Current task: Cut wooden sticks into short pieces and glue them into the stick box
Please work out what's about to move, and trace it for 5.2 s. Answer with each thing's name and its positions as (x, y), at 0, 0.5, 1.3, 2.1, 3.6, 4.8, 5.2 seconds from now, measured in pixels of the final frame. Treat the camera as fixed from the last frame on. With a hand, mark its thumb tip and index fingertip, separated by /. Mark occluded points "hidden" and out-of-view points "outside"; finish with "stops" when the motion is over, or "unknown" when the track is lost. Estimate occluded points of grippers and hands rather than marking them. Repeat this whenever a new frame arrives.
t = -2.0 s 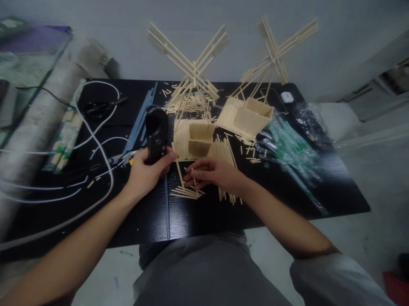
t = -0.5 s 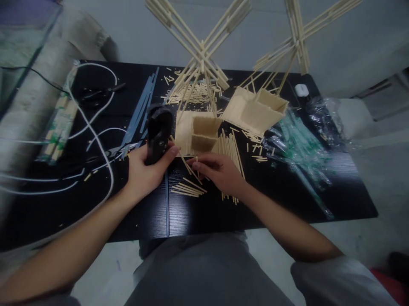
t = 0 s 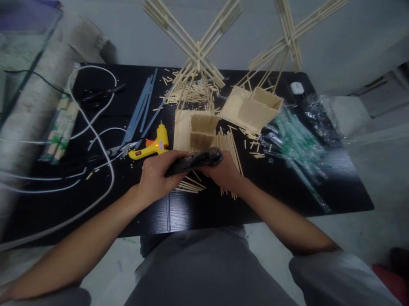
black cutting pliers: (190, 162) (192, 161) (183, 158) (176, 163) (173, 147) (177, 163) (177, 165)
left hand: (186, 167)/(189, 157) (187, 167)/(191, 157) (189, 163)/(186, 162) (162, 172)/(163, 160) (173, 151)/(162, 152) (176, 169)/(171, 163) (175, 170)/(169, 168)
right hand: (187, 164)/(190, 167) (188, 163)/(194, 168) (187, 168)/(188, 157) (192, 166)/(190, 142) (203, 163)/(202, 161) (193, 175)/(196, 177) (193, 179)/(194, 178)

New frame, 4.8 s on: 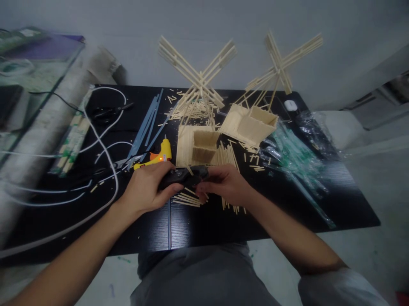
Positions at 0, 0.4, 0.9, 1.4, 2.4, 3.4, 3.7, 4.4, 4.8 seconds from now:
black cutting pliers: (180, 176) (179, 178) (179, 181) (173, 164) (175, 160) (166, 148) (171, 154) (180, 162) (183, 166)
thin wooden stick: (190, 172) (189, 173) (193, 169) (201, 175) (248, 155) hidden hidden hidden hidden
long wooden stick: hidden hidden hidden hidden hidden (246, 165) (221, 167) (211, 169) hidden
left hand: (179, 182)/(174, 176) (178, 184)/(172, 181) (183, 184)/(171, 182) (175, 168)/(157, 172) (170, 165)/(165, 174) (161, 160)/(164, 160) (166, 163)/(166, 159) (173, 172)/(173, 163) (178, 175)/(177, 167)
right hand: (196, 190)/(199, 190) (196, 193)/(196, 192) (194, 194)/(190, 178) (197, 185)/(195, 167) (249, 157)/(248, 154) (240, 164)/(237, 162) (220, 172)/(217, 171) (207, 172)/(203, 173) (193, 165)/(199, 165)

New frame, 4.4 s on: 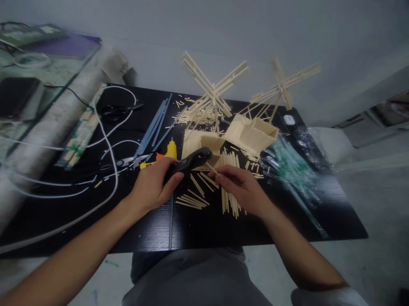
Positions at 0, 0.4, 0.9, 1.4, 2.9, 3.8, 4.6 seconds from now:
black cutting pliers: (186, 164) (189, 168) (191, 167) (192, 168) (191, 171) (192, 175) (190, 171)
left hand: (180, 172)/(179, 164) (184, 176)/(182, 168) (185, 176)/(183, 167) (186, 175)/(180, 177) (185, 180)/(182, 173) (187, 184)/(182, 177) (185, 179)/(182, 172)
right hand: (214, 175)/(208, 176) (203, 167)/(206, 167) (201, 169)/(205, 169) (203, 166)/(205, 170) (206, 170)/(209, 182) (208, 174)/(208, 185) (205, 173)/(209, 182)

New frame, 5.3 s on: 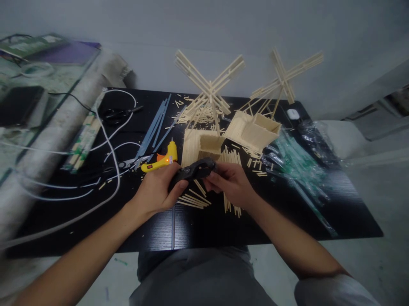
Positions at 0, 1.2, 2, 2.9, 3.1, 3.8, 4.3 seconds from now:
black cutting pliers: (191, 171) (190, 168) (159, 147) (130, 137) (134, 139) (205, 144) (198, 142)
long wooden stick: hidden hidden (188, 173) (175, 172) (177, 172) hidden hidden
left hand: (184, 180)/(181, 178) (184, 175)/(176, 181) (171, 161)/(178, 168) (166, 156)/(163, 162) (166, 155)/(164, 161) (207, 160)/(203, 160) (202, 159)/(200, 161)
right hand: (205, 173)/(206, 183) (203, 168)/(199, 176) (223, 154)/(230, 155) (217, 186)/(202, 182) (209, 182)/(201, 183) (200, 177)/(200, 178) (198, 179)/(199, 179)

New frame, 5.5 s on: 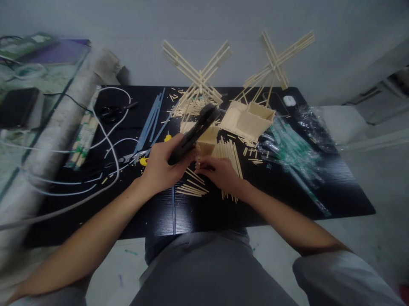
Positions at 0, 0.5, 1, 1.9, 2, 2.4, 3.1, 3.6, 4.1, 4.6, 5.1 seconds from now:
black cutting pliers: (191, 138) (194, 139) (194, 143) (172, 168) (174, 168) (184, 168) (184, 167) (176, 153) (180, 162) (182, 168) (182, 170)
long wooden stick: hidden hidden hidden (194, 155) (194, 155) (192, 154) (193, 153) (180, 132) (187, 143) (185, 143) (184, 143)
left hand: (197, 151)/(193, 154) (199, 152)/(193, 157) (198, 154)/(195, 157) (162, 175)/(160, 162) (165, 176)/(164, 162) (171, 176)/(170, 163) (164, 172)/(166, 166) (179, 158)/(170, 158) (179, 164)/(171, 166) (181, 171)/(177, 169) (180, 173)/(176, 173)
right hand: (196, 170)/(195, 167) (195, 171)/(199, 172) (195, 171)/(199, 172) (195, 172)/(194, 150) (196, 172)/(194, 151) (198, 169)/(195, 152) (195, 171)/(195, 156) (199, 172)/(199, 172) (192, 173)/(194, 169) (196, 179)/(199, 180) (196, 181)/(197, 182)

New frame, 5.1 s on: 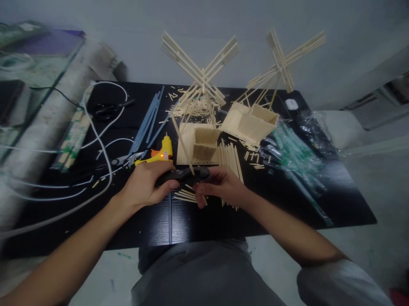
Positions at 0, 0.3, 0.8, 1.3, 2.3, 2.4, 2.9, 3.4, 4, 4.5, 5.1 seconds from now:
black cutting pliers: (181, 175) (181, 169) (182, 179) (180, 171) (159, 147) (157, 146) (174, 152) (202, 166) (197, 169) (167, 169) (182, 172)
long wooden stick: (183, 147) (181, 142) (180, 151) (185, 145) (195, 188) (187, 186) (190, 176) hidden hidden hidden hidden
left hand: (179, 178)/(173, 177) (179, 173)/(171, 169) (180, 186)/(179, 174) (181, 176)/(172, 174) (169, 156)/(169, 164) (174, 159)/(172, 163) (184, 163)/(178, 167) (196, 171)/(197, 169) (192, 173)/(193, 172) (160, 175)/(155, 164) (170, 180)/(169, 167)
right hand: (196, 190)/(197, 190) (193, 182)/(197, 178) (199, 197)/(201, 195) (195, 189)/(198, 171) (192, 202)/(184, 182) (190, 211)/(179, 193) (195, 181)/(200, 171) (194, 174)/(193, 171) (193, 178)/(195, 174) (193, 179)/(196, 160) (196, 175)/(198, 162)

